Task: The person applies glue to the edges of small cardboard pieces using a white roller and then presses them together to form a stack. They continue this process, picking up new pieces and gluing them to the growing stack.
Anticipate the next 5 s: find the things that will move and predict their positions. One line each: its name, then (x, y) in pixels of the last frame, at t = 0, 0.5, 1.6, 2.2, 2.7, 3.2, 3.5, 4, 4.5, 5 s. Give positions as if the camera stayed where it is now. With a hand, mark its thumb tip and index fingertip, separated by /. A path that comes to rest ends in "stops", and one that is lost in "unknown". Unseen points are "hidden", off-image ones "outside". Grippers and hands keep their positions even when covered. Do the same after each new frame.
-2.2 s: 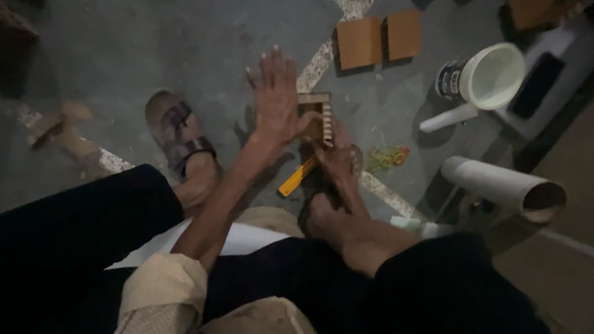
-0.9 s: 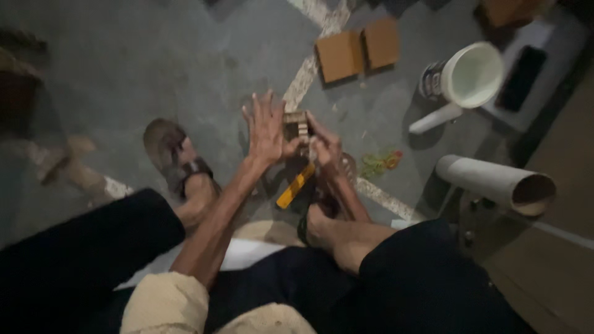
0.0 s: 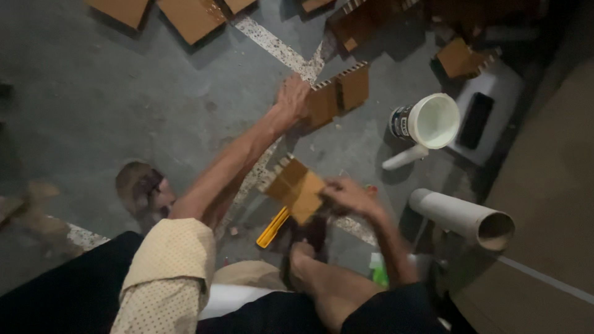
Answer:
folding honeycomb cardboard piece: (336, 95) (321, 129) (288, 158) (281, 152) (280, 154) (285, 158) (282, 160) (282, 160) (275, 157) (283, 151)
thin rubber band: hidden hidden hidden hidden (347, 185) (323, 179) (302, 168) (275, 179) (267, 171) hidden
left hand: (310, 114)/(302, 92) (285, 132)/(287, 127) (292, 164)/(272, 145) (286, 157)/(269, 138) (287, 162)/(269, 139) (291, 158)/(274, 124) (301, 166)/(296, 154) (230, 147)/(260, 130) (248, 153)/(253, 135) (289, 160)/(267, 126)
right hand: (326, 190)/(324, 193) (350, 150)/(348, 120) (305, 162)/(298, 152) (325, 174)/(321, 165) (352, 188)/(355, 184) (330, 169)/(329, 170) (308, 167)/(308, 164) (298, 191)/(307, 144) (282, 179)/(290, 153) (301, 158)/(294, 142)

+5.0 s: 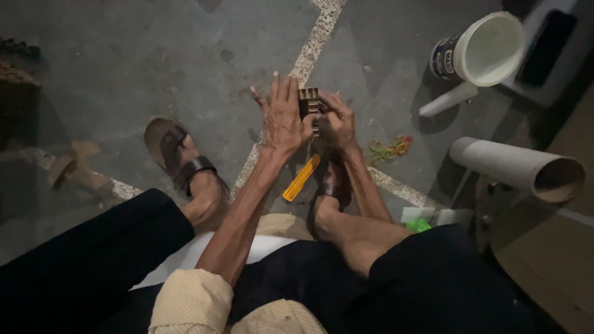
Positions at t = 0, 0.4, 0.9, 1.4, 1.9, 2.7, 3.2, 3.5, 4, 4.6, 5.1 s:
folding honeycomb cardboard piece: (309, 106) (309, 106) (303, 107) (297, 105) hidden hidden hidden hidden hidden hidden hidden
folding honeycomb cardboard piece: outside outside outside outside outside (298, 87) (298, 91) (292, 92) stops
thin rubber band: hidden hidden hidden hidden hidden hidden hidden hidden hidden (370, 140) (379, 130)
left hand: (316, 116)/(291, 78) (314, 119)/(291, 77) (300, 112)/(284, 79) outside outside (301, 94)/(288, 70) (304, 99)/(285, 76) (299, 100)/(281, 78) (291, 99)/(274, 76) (293, 100)/(273, 77) (298, 97)/(281, 74)
right hand: (330, 113)/(321, 96) (329, 114)/(319, 97) (317, 118)/(308, 101) (321, 115)/(324, 109) (416, 19)/outside (309, 108)/(309, 92) (323, 86)/(306, 83) (314, 89)/(303, 87) (350, 124)/(355, 113) (371, 147)/(371, 144) (379, 135)/(380, 135)

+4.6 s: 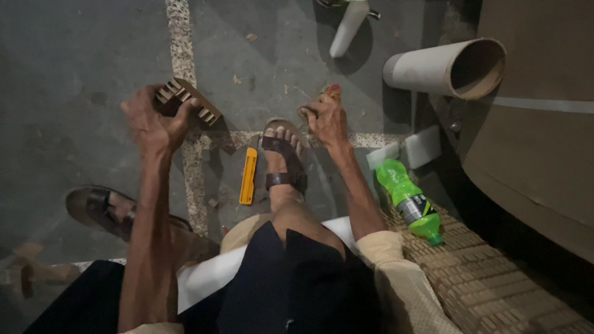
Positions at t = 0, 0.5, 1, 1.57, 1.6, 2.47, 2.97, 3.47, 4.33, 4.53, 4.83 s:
folding honeycomb cardboard piece: (187, 99) (184, 103) (173, 109) (173, 109) (173, 109) (172, 102) (177, 92) (158, 107) (209, 121) hidden hidden
folding honeycomb cardboard piece: outside outside outside outside outside outside outside outside outside (36, 40) (122, 80)
thin rubber band: (303, 104) (300, 93) (214, 101) (205, 128) (204, 127) hidden hidden hidden hidden hidden hidden
left hand: (195, 106)/(164, 93) (198, 101)/(168, 87) (210, 107)/(200, 91) (147, 119)/(159, 77) (151, 119)/(160, 77) (153, 118)/(156, 88) (186, 87)/(178, 76) (33, 33)/outside (19, 56)/outside (59, 71)/(52, 46) (125, 72)/(127, 75)
right hand: (307, 111)/(306, 107) (301, 98)/(303, 96) (218, 102)/(217, 99) (238, 126)/(208, 64) (236, 126)/(204, 64) (219, 114)/(208, 83) (206, 104)/(202, 83) (204, 103)/(203, 82) (238, 79)/(251, 79) outside (188, 85)/(181, 74)

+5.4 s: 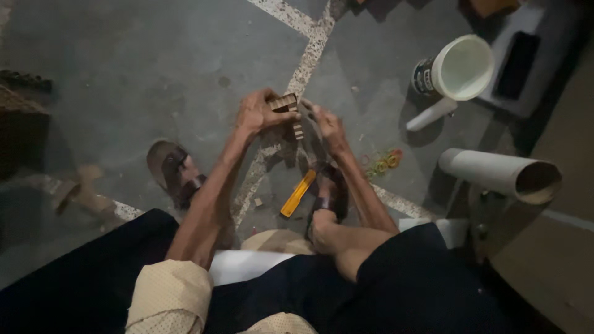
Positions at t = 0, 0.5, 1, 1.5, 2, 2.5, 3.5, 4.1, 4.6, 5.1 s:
folding honeycomb cardboard piece: (289, 109) (287, 118) (283, 118) (280, 114) (283, 116) (294, 116) (284, 121) (269, 92) (287, 107) (284, 104)
thin rubber band: hidden hidden hidden hidden (370, 160) (327, 121) hidden hidden hidden hidden
left hand: (296, 116)/(276, 98) (292, 120)/(271, 104) (287, 118)/(270, 105) (287, 115)/(266, 103) (291, 119)/(273, 103) (313, 116)/(300, 89) (260, 125)/(266, 109) (268, 118)/(262, 91) (289, 127)/(286, 88) (280, 135)/(290, 91)
right hand: (310, 113)/(302, 105) (307, 108)/(295, 106) (302, 107)/(292, 106) (370, 147)/(373, 141) (379, 157)/(383, 153) (330, 127)/(332, 127) (294, 148)/(294, 110) (276, 106)/(281, 95) (279, 112)/(287, 105) (288, 124)/(294, 112)

